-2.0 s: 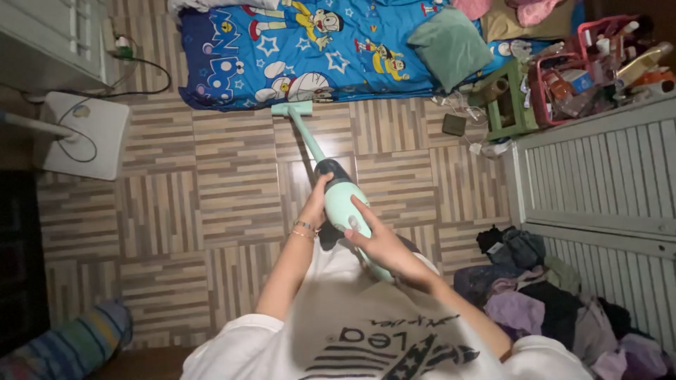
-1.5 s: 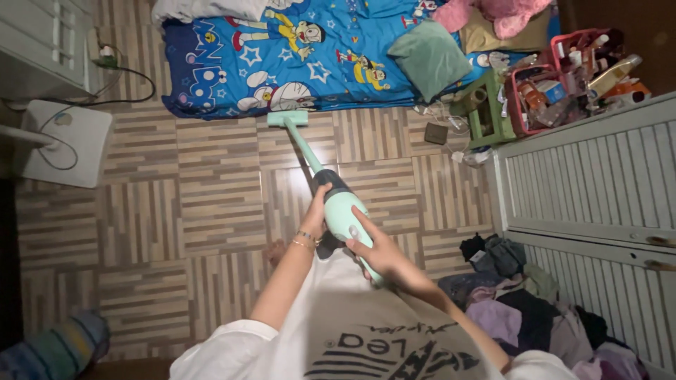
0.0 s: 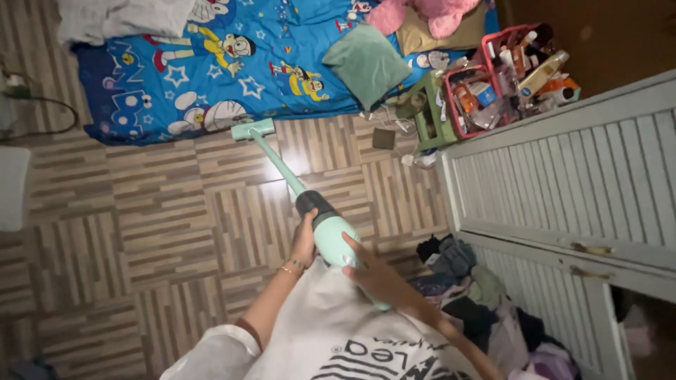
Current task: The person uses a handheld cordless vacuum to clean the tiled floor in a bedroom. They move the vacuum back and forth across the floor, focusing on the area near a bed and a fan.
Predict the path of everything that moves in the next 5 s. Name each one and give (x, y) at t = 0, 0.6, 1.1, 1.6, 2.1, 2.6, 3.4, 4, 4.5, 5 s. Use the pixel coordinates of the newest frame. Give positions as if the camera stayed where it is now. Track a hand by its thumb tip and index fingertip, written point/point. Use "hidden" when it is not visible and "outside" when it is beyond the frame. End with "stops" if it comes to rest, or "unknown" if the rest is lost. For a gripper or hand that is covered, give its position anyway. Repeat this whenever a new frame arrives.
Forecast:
mint green cordless stick vacuum: (322, 214) (333, 220) (351, 234) (383, 221) (401, 222) (387, 243) (374, 250) (366, 223) (364, 198) (395, 191)
left hand: (315, 209)/(323, 220) (330, 214)/(337, 217) (351, 225)/(357, 231) (386, 205)/(387, 211) (402, 209)/(403, 217) (389, 227)/(392, 229) (375, 237)/(376, 241) (362, 208)/(369, 218) (357, 185)/(359, 193) (381, 178)/(380, 188)
right hand: (341, 268)/(343, 235) (343, 279)/(353, 242) (365, 297)/(368, 257) (400, 279)/(402, 244) (422, 281)/(420, 242) (412, 303)/(407, 265) (403, 318)/(398, 275) (393, 287)/(388, 243) (399, 258)/(391, 213) (452, 250)/(433, 205)

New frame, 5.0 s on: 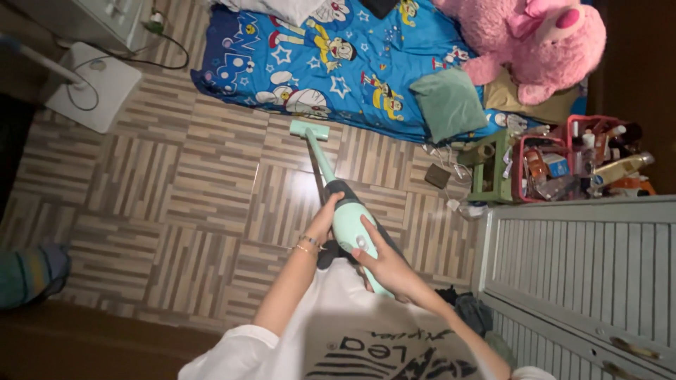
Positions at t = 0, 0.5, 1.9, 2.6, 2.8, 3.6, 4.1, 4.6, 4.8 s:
mint green cordless stick vacuum: (345, 202) (349, 171) (318, 218) (275, 279) (250, 302) (196, 374) (195, 362) (191, 339) (189, 334)
left hand: (346, 194)/(348, 207) (353, 165)/(353, 176) (324, 204)/(320, 208) (272, 270)/(277, 266) (241, 298)/(258, 282) (176, 350)/(210, 311) (188, 342)/(211, 314) (188, 314)/(197, 301) (189, 301)/(200, 291)
right hand: (351, 247)/(361, 214) (358, 210)/(365, 181) (321, 278)/(324, 234) (304, 329)/(289, 285) (287, 352)/(267, 310) outside outside outside/(188, 379) outside/(188, 376)

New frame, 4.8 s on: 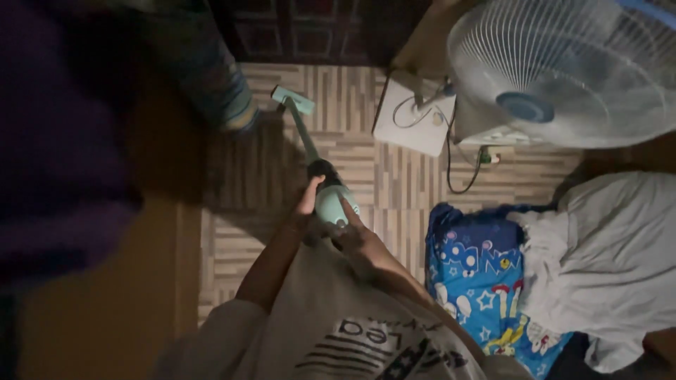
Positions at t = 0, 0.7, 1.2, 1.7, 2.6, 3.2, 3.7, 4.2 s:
mint green cordless stick vacuum: (328, 184) (332, 177) (340, 176) (341, 181) (354, 190) (353, 178) (348, 175) (355, 180)
left hand: (327, 173)/(327, 179) (330, 164)/(335, 179) (336, 162)/(336, 166) (341, 166)/(334, 169) (361, 176)/(346, 180) (356, 172)/(353, 169) (350, 169)/(352, 170) (362, 175)/(352, 177)
right hand: (332, 241)/(340, 198) (338, 232)/(346, 195) (349, 232)/(356, 194) (350, 228)/(358, 197) (363, 240)/(371, 202) (357, 234)/(367, 195) (351, 228)/(366, 192) (361, 232)/(373, 201)

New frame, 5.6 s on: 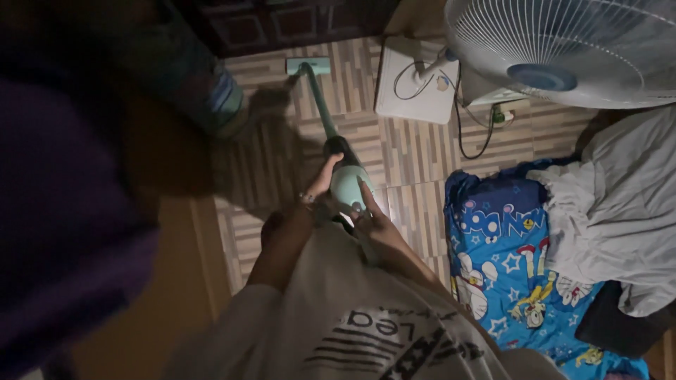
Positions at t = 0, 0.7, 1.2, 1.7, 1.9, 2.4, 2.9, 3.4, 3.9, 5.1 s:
mint green cordless stick vacuum: (344, 165) (348, 170) (357, 173) (357, 175) (352, 172) (348, 168) (353, 166) (360, 178) (361, 179) (354, 172)
left hand: (344, 155)/(348, 156) (352, 158)/(345, 162) (364, 160)/(358, 170) (351, 165)/(324, 151) (358, 158)/(349, 158) (346, 154)/(347, 160) (363, 157)/(361, 165) (357, 160)/(337, 159) (371, 162)/(359, 172) (353, 156)/(351, 166)
right hand: (354, 218)/(364, 183) (354, 213)/(364, 181) (361, 216)/(372, 187) (359, 216)/(371, 185) (363, 215)/(371, 182) (358, 226)/(367, 188) (361, 223)/(372, 188) stops

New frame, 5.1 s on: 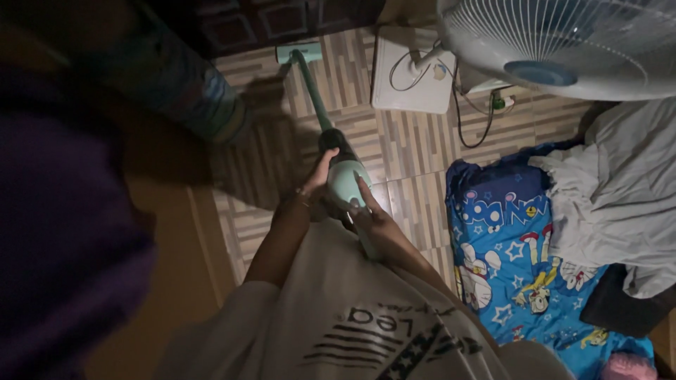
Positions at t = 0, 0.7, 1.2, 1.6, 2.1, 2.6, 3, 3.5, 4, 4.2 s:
mint green cordless stick vacuum: (342, 159) (352, 170) (352, 168) (345, 161) (342, 157) (351, 162) (352, 167) (348, 164) (342, 158) (342, 157)
left hand: (342, 143)/(341, 154) (346, 141)/(332, 148) (344, 140)/(330, 149) (350, 146)/(346, 153) (348, 144)/(346, 151) (350, 147)/(336, 148) (356, 156)/(340, 165) (354, 148)/(346, 153) (345, 141)/(337, 147) (341, 141)/(337, 146)

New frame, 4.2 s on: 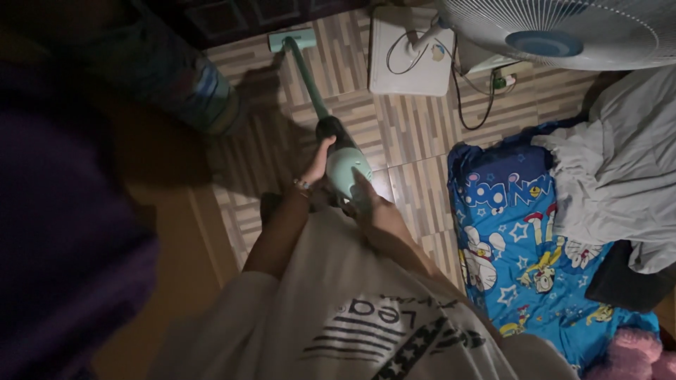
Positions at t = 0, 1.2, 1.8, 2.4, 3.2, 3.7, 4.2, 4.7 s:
mint green cordless stick vacuum: (339, 148) (345, 162) (336, 155) (322, 150) (338, 160) (338, 158) stops
left hand: (338, 132)/(334, 137) (350, 144)/(344, 164) (336, 134)/(335, 143) (325, 130)/(326, 138) (352, 139)/(332, 144) (353, 137)/(331, 140) (340, 132)/(331, 129) (345, 137)/(333, 137)
right hand: (344, 209)/(355, 176) (355, 204)/(365, 171) (349, 203)/(363, 161) (320, 192)/(348, 154) (343, 198)/(372, 173) (347, 201)/(369, 168) (340, 200)/(365, 164) (340, 196)/(366, 163)

